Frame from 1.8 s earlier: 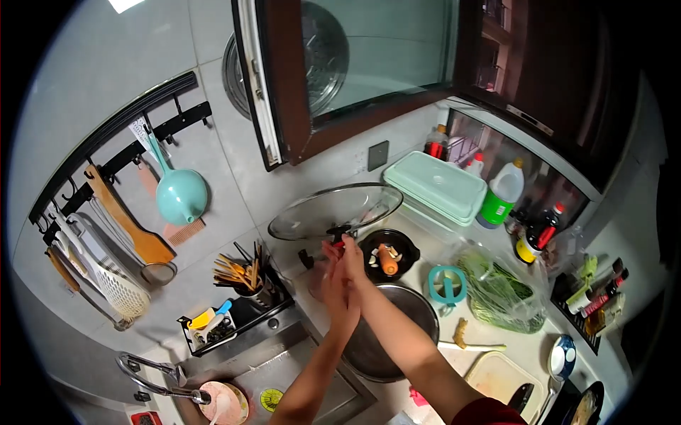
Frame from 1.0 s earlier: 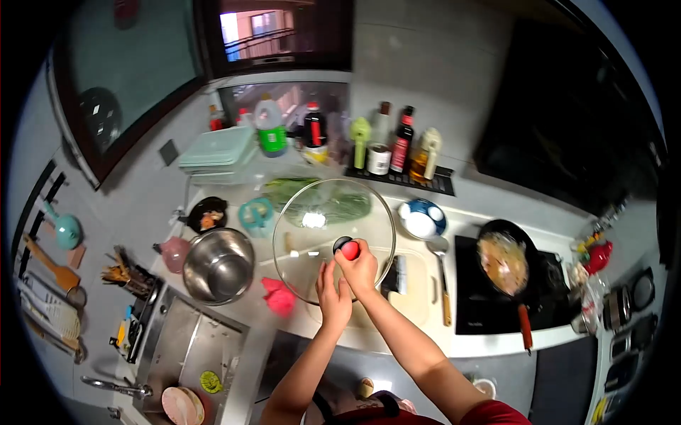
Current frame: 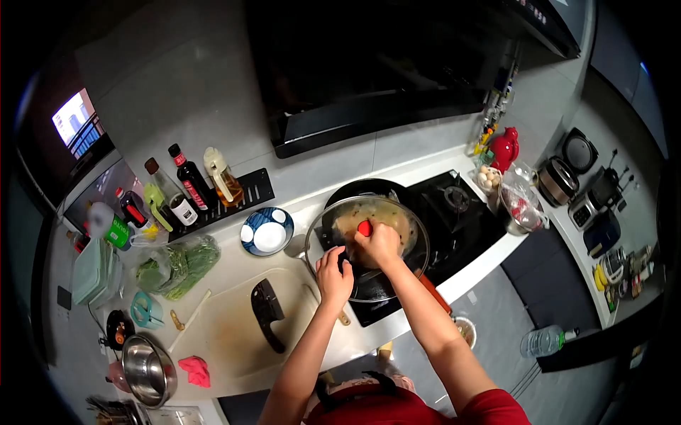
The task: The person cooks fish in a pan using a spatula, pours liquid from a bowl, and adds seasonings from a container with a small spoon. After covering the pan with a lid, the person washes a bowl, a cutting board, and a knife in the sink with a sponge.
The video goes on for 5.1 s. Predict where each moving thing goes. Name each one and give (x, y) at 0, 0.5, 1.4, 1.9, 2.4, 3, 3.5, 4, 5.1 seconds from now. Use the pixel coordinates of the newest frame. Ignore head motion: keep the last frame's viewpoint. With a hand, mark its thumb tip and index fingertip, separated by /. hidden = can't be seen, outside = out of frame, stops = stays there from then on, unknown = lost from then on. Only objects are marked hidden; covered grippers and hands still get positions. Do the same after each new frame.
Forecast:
glass lid with red knob: (367, 245) (376, 224) (374, 224) (377, 219) stops
cream plastic cutting board: (261, 317) (261, 317) (261, 317) (261, 317) (261, 317) (253, 348) (243, 402) outside outside
black patterned cleaver: (267, 309) (267, 309) (267, 309) (267, 309) (266, 309) (259, 332) (227, 412) outside outside
left hand: (345, 261)/(343, 248) (371, 242)/(366, 231) (359, 253)/(354, 243) (282, 336)/(274, 331) (273, 339)/(258, 335) (265, 366)/(257, 367) outside outside outside
right hand: (358, 233)/(370, 223) (374, 211)/(379, 197) (372, 216)/(381, 197) (297, 308)/(295, 302) (316, 295)/(317, 290) (308, 346)/(303, 344) (301, 406)/(291, 402) outside outside

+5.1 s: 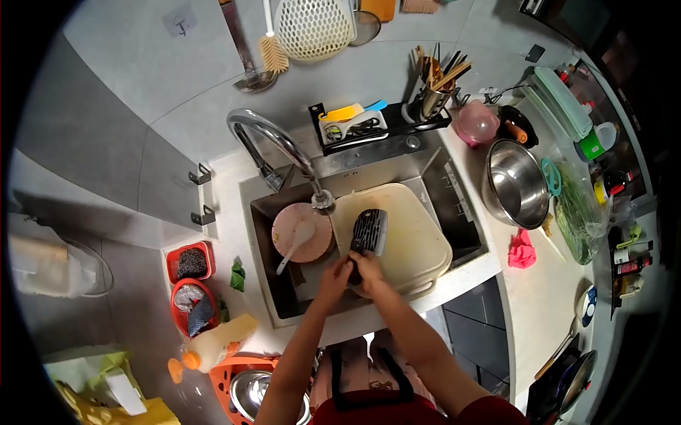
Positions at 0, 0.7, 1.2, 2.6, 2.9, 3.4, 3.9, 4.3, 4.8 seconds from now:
black patterned cleaver: (367, 236) (347, 228) (367, 222) (381, 192) stops
green scouring sponge: (237, 275) (237, 275) (237, 275) (323, 254) (385, 231) (294, 300) (221, 382) (286, 330) (405, 229)
dish soap bottle with orange pump: (218, 343) (218, 343) (218, 343) (218, 343) (218, 343) (218, 343) (195, 359) (277, 311) (456, 192)
left hand: (343, 265)/(339, 255) (336, 213)/(333, 191) (319, 217)/(312, 200) (321, 251)/(316, 248) (386, 224)/(383, 223) (298, 299)/(291, 298) (211, 390)/(210, 380) (271, 335)/(273, 319) (399, 224)/(395, 220)
right hand: (352, 251)/(351, 253) (348, 236)/(346, 243) (365, 236)/(365, 235) (359, 261)/(358, 253) (402, 246)/(402, 238) (314, 272)/(310, 266) (173, 376)/(166, 361) (310, 282)/(308, 282) (483, 182)/(486, 186)

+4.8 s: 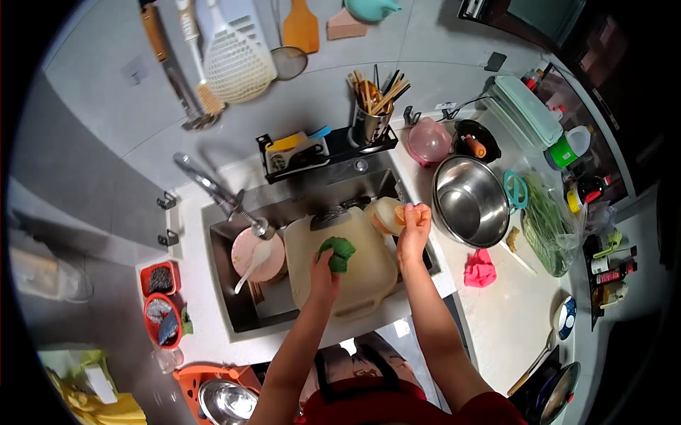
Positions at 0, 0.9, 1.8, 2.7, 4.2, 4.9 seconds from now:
black patterned cleaver: (334, 215) (334, 215) (331, 216) (329, 239) (335, 259) (341, 263)
green scouring sponge: (337, 253) (382, 177) (323, 236) (305, 238) (322, 268) (326, 236)
left hand: (329, 249)/(328, 244) (371, 182)/(379, 180) (315, 243)/(322, 239) (303, 243)/(306, 237) (314, 272)/(316, 266) (330, 257)/(335, 244)
right hand: (411, 205)/(415, 210) (389, 183)/(391, 179) (355, 210)/(352, 203) (352, 253)/(357, 246) (354, 279)/(362, 272) (349, 291)/(349, 278)

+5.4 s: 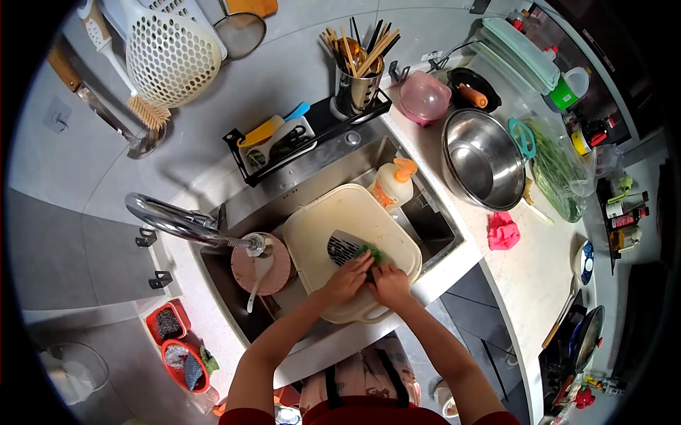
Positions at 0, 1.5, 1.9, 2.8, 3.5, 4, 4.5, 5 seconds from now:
black patterned cleaver: (348, 251) (408, 234) (433, 230) (377, 233) (386, 227) (387, 226) stops
green scouring sponge: (369, 254) (360, 253) (416, 264) (326, 263) (323, 224) (312, 205) (365, 193) (356, 245)
left hand: (364, 276)/(370, 260) (352, 263)/(359, 257) (403, 270)/(414, 267) (317, 274)/(322, 268) (319, 236)/(322, 232) (320, 208)/(319, 210) (354, 200)/(362, 197) (341, 251)/(350, 247)
right hand: (370, 286)/(376, 274) (419, 273)/(428, 261) (436, 273)/(446, 263) (391, 267)/(399, 255) (395, 260)/(403, 246) (394, 259)/(403, 246) (401, 263)/(409, 250) (400, 261)/(408, 248)

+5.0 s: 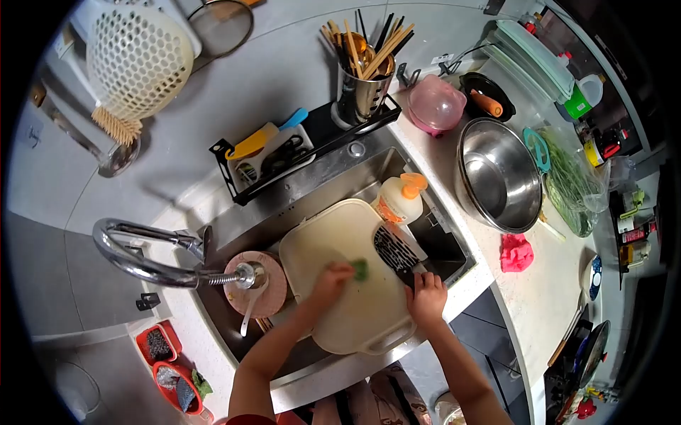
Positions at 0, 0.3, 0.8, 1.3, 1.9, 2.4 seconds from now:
black patterned cleaver: (399, 253) (397, 253) (395, 253) (380, 251) (353, 269) (330, 283)
green scouring sponge: (359, 270) (369, 256) (346, 289) (355, 286) (315, 297) (269, 308)
left hand: (342, 276)/(352, 272) (356, 270)/(365, 264) (328, 306)/(338, 298) (341, 301)/(349, 292) (226, 266)/(208, 242) (258, 311)/(236, 271)
right hand: (408, 289)/(417, 275) (407, 287)/(416, 274) (404, 288)/(413, 276) (390, 285)/(399, 272) unknown

